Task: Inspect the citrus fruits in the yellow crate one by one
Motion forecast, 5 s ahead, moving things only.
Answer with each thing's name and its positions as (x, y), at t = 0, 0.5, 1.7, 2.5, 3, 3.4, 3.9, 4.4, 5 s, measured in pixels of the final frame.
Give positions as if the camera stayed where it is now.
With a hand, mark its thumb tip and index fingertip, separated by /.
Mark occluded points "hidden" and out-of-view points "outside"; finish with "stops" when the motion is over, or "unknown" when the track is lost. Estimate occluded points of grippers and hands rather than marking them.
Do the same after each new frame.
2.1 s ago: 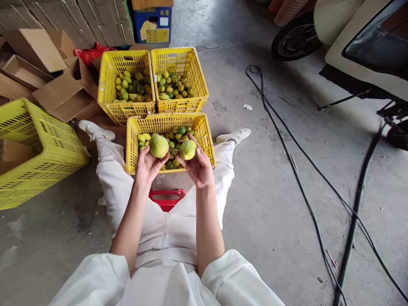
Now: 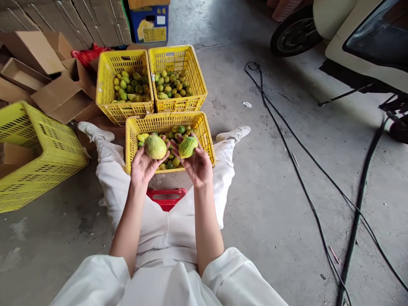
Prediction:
large yellow-green citrus fruit: (156, 147) (153, 148) (156, 152) (154, 152) (151, 153) (151, 150) (153, 148) (153, 155) (150, 152)
green oval citrus fruit: (187, 147) (182, 150) (187, 152) (186, 154) (186, 155) (185, 146) (185, 145) (180, 154) (184, 155)
left hand: (145, 143)/(151, 134) (143, 144)/(151, 135) (150, 143)/(155, 136) (145, 146)/(153, 137) (144, 144)/(151, 139) (145, 144)/(152, 137) (143, 145)/(150, 133) (146, 144)/(154, 143) (141, 144)/(155, 141)
right hand: (195, 147)/(192, 137) (189, 146)/(188, 139) (188, 146)/(187, 139) (191, 145)/(189, 142) (183, 148)/(181, 143) (191, 147)/(188, 137) (196, 143)/(190, 135) (179, 149)/(178, 144) (183, 153)/(182, 141)

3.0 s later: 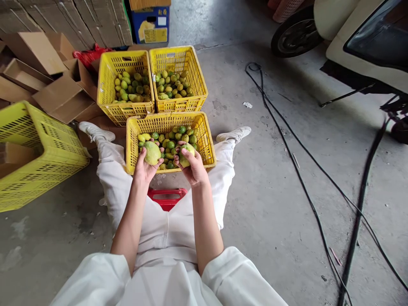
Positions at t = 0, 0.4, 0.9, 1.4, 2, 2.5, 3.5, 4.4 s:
green oval citrus fruit: (186, 155) (186, 146) (186, 145) (181, 154) (184, 154) stops
right hand: (183, 148)/(181, 143) (191, 147)/(188, 137) (196, 143)/(190, 135) (179, 149)/(178, 143) (183, 152)/(182, 140) (191, 148)/(188, 135) (197, 147)/(191, 138) (190, 152)/(185, 136)

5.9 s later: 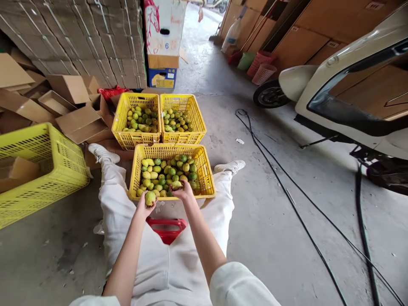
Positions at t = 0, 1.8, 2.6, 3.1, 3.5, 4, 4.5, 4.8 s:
half-yellow, half-green citrus fruit: hidden hidden hidden (158, 182) (162, 185) (167, 181) (160, 188) (167, 187)
dull green-yellow citrus fruit: hidden hidden hidden (175, 184) (179, 179) (186, 180) (189, 189) (191, 189)
right hand: (180, 176)/(178, 175) (182, 188)/(184, 177) (176, 188)/(173, 180) (174, 177)/(173, 182) (184, 174)/(177, 173) (189, 177)/(187, 172) (190, 183)/(190, 181) (197, 189)/(193, 181)

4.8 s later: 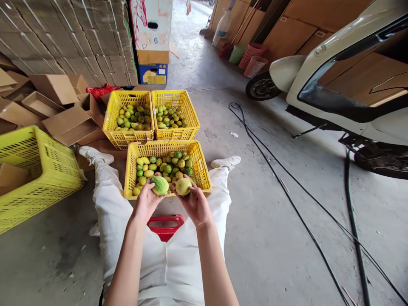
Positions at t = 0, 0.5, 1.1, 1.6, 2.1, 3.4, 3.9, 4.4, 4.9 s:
dull green-yellow citrus fruit: (184, 185) (183, 186) (186, 185) (191, 184) (187, 179) (189, 181) (187, 178) (185, 189) (185, 190)
left hand: (156, 182)/(158, 174) (155, 181)/(159, 172) (150, 176)/(157, 174) (161, 183)/(156, 170) (153, 176)/(155, 169) (153, 177)/(154, 170) (153, 179)/(154, 169) (147, 176)/(156, 176) (155, 179)/(156, 173)
right hand: (189, 184)/(186, 177) (187, 183)/(186, 177) (193, 178)/(188, 175) (191, 181)/(193, 177) (194, 179)/(188, 172) (193, 179)/(190, 173) (194, 182)/(193, 170) (193, 178)/(187, 178) (189, 181)/(186, 180)

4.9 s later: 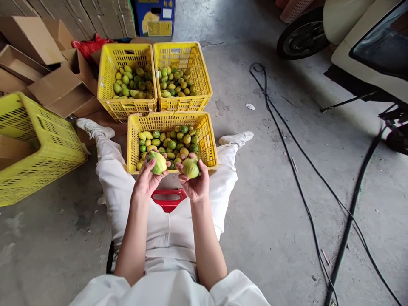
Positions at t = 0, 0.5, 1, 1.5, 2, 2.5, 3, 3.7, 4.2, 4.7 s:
half-yellow, half-green citrus fruit: (157, 162) (164, 158) (162, 158) (166, 164) (161, 163) (164, 160) (164, 161) (165, 163) (157, 163) (158, 166)
dull green-yellow citrus fruit: (191, 168) (192, 159) (192, 157) (194, 161) (200, 162) (199, 158) (194, 162) (192, 160) (191, 164) (190, 163)
left hand: (157, 156)/(158, 149) (161, 156)/(158, 141) (154, 152)/(158, 139) (163, 156)/(170, 154) (162, 159)/(164, 150) (159, 160)/(160, 144) (156, 160)/(161, 144) (157, 155)/(165, 151) (154, 152)/(160, 146) (159, 157)/(159, 152)
right hand: (196, 158)/(192, 157) (203, 157)/(196, 147) (208, 155)/(198, 146) (201, 154)/(188, 150) (207, 157)/(198, 150) (207, 161)/(203, 147) (208, 158)/(197, 150) (202, 156)/(197, 149) (191, 160)/(191, 154) (198, 158)/(192, 149)

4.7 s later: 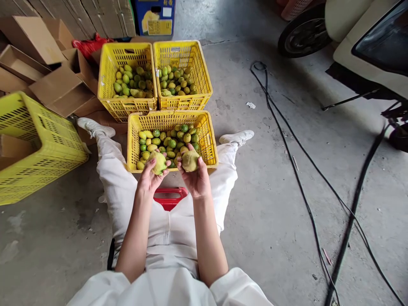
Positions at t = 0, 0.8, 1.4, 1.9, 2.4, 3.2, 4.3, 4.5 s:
half-yellow, half-green citrus fruit: (157, 163) (155, 163) (158, 162) (155, 154) (156, 162) (149, 171) hidden hidden
dull green-yellow citrus fruit: (190, 161) (191, 163) (189, 160) (190, 157) (182, 168) hidden hidden hidden
left hand: (159, 155)/(159, 150) (152, 152)/(156, 152) (157, 154)/(160, 145) (147, 149)/(155, 141) (150, 154)/(159, 156) (145, 167)/(150, 167) (117, 102)/(129, 105) (136, 129)/(140, 133)
right hand: (197, 155)/(191, 147) (196, 157)/(191, 152) (195, 157)/(191, 149) (199, 157)/(197, 143) (186, 160)/(181, 161) unknown

